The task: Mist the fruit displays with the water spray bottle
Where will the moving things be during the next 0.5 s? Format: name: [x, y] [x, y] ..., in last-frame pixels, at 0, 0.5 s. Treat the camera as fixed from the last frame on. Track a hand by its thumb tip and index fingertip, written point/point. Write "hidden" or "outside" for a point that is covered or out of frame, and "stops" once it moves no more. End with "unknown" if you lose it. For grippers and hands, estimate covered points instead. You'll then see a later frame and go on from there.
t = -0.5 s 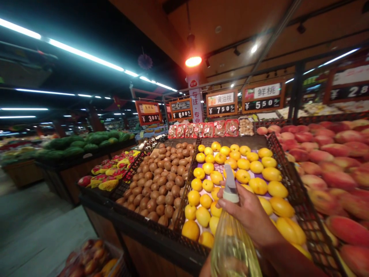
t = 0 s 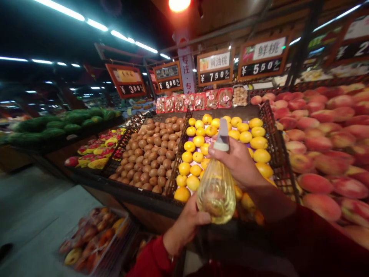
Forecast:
clear yellowish spray bottle: [217, 185] [233, 172]
left hand: [212, 220]/[217, 191] [230, 205]/[234, 183]
right hand: [208, 149]/[212, 144] [223, 138]/[225, 133]

